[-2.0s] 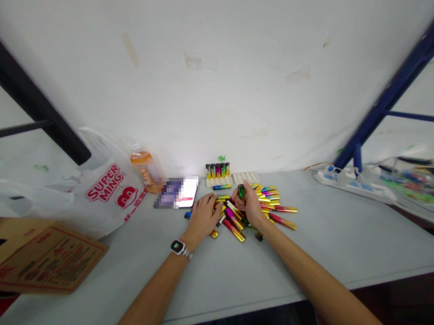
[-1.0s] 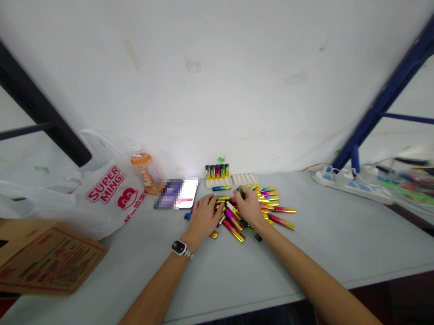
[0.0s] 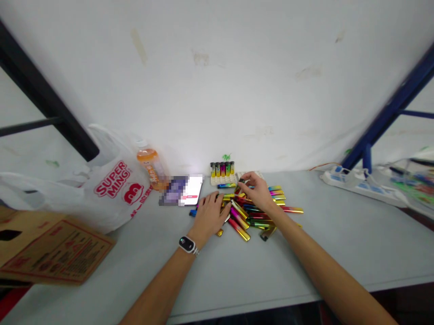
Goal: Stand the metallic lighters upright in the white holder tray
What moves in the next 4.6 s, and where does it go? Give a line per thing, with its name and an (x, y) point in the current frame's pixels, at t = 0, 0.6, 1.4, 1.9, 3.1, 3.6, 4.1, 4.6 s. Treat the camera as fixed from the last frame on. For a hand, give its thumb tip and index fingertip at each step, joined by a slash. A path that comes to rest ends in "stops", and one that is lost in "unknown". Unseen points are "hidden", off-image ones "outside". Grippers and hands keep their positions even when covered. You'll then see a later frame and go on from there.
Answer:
green and gold metallic lighter: (243, 185) (237, 173) (233, 168) stops
blue and gold metallic lighter: (226, 186) (226, 186) (226, 186) (226, 186) (224, 183) (232, 180) (229, 189) (242, 184)
left hand: (230, 205)/(226, 196) (231, 204)/(226, 195) (231, 204)/(225, 195) (230, 205)/(225, 195) (229, 205)/(224, 195) (229, 206)/(225, 195) (228, 196)/(226, 196) (230, 195)/(230, 196)
right hand: (239, 183)/(242, 181) (241, 171)/(238, 170) (234, 164)/(231, 165) (234, 167)/(229, 165) (223, 187)/(224, 183) (231, 180)/(228, 179) (230, 172)/(229, 174) (244, 172)/(234, 184)

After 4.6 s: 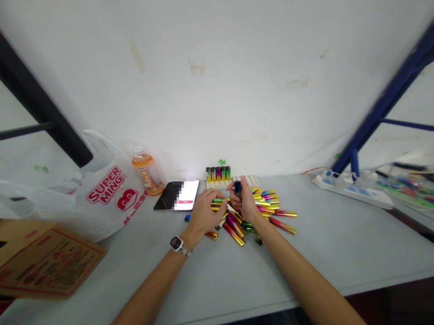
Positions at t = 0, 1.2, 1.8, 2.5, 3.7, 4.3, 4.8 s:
blue and gold metallic lighter: (237, 189) (236, 194) (236, 194) (227, 187) (206, 176) stops
left hand: (226, 200)/(226, 200) (226, 210)/(224, 201) (226, 210)/(224, 202) (225, 211)/(224, 201) (224, 212)/(223, 201) (223, 212)/(222, 200) (205, 200)/(207, 196)
right hand: (239, 177)/(230, 189) (237, 182)/(232, 198) (236, 186)/(234, 198) (223, 186)/(224, 188) (207, 176)/(204, 174) (208, 179)/(206, 172) (222, 197)/(217, 197)

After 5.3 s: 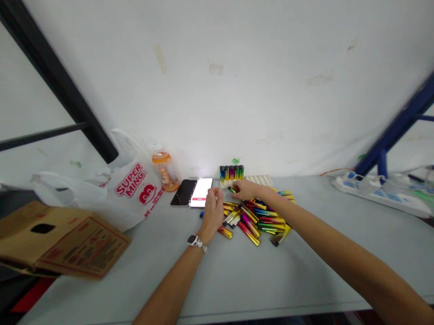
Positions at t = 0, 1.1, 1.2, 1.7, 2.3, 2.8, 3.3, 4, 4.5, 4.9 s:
green and gold metallic lighter: (233, 190) (254, 195) (254, 195) (253, 196) (251, 196) (249, 195) (243, 189) (223, 176) stops
left hand: (220, 191)/(221, 191) (228, 192)/(233, 196) (228, 192)/(233, 196) (229, 193)/(234, 197) (230, 194)/(235, 197) (233, 195)/(235, 198) (232, 200)/(231, 201) (230, 205)/(230, 204) (229, 205)/(230, 204) (218, 200)/(224, 195)
right hand: (233, 196)/(235, 193) (252, 184)/(248, 200) (252, 185)/(248, 200) (247, 188)/(244, 198) (249, 187)/(248, 202) (247, 184)/(239, 198) (236, 191)/(236, 189) (223, 176)/(221, 174) (223, 175)/(220, 174) (231, 184)/(227, 175)

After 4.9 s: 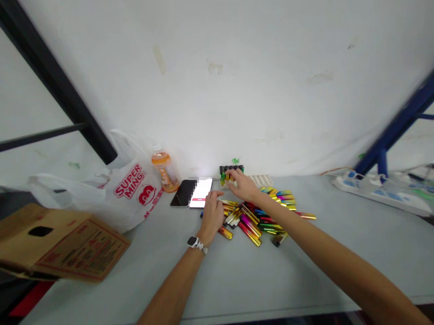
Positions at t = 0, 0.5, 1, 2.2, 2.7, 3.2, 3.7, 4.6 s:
gold metallic lighter: hidden (245, 206) (244, 190) (251, 196) (252, 195) (252, 195) (245, 193) (223, 180)
left hand: (218, 201)/(224, 196) (223, 200)/(228, 197) (224, 196)/(229, 196) (229, 194)/(231, 200) (229, 195)/(231, 200) (229, 195)/(231, 200) (229, 195)/(230, 200) (223, 195)/(226, 201)
right hand: (231, 185)/(227, 176) (246, 211)/(248, 209) (243, 185)/(243, 186) (244, 195)/(249, 207) (245, 194)/(250, 207) (245, 194)/(250, 206) (239, 193)/(239, 193) (223, 179)/(221, 176)

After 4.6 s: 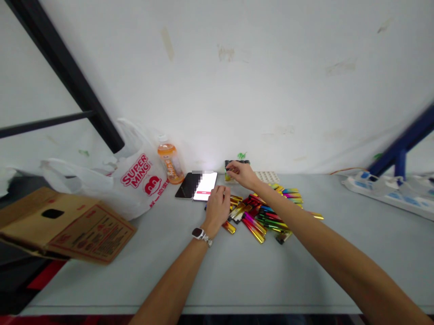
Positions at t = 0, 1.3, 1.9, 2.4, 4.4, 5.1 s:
gold metallic lighter: hidden hidden (237, 187) (248, 188) (263, 195) (261, 194)
left hand: (228, 188)/(231, 195) (220, 187)/(229, 189) (222, 184)/(231, 184) (237, 190)/(240, 194) (240, 193)/(240, 194) (241, 193)/(241, 195)
right hand: (228, 173)/(227, 170) (235, 182)/(229, 175) (242, 192)/(242, 190) (245, 191)/(245, 191) (263, 183)/(258, 201) (254, 189)/(253, 200)

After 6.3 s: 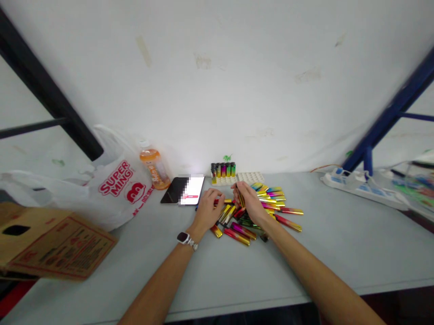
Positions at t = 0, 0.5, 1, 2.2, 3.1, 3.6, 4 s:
gold metallic lighter: (239, 195) (222, 180) (216, 173) stops
red and gold metallic lighter: (220, 202) (220, 202) (220, 202) (224, 194) (223, 196) stops
left hand: (224, 196)/(224, 199) (223, 197)/(224, 200) (220, 199)/(222, 200) (225, 197)/(226, 197) (226, 188)/(230, 198) (224, 188)/(228, 205) (222, 186)/(226, 206)
right hand: (239, 183)/(234, 190) (224, 174)/(225, 173) (219, 170)/(216, 170) (233, 188)/(230, 185) (236, 194)/(233, 197) stops

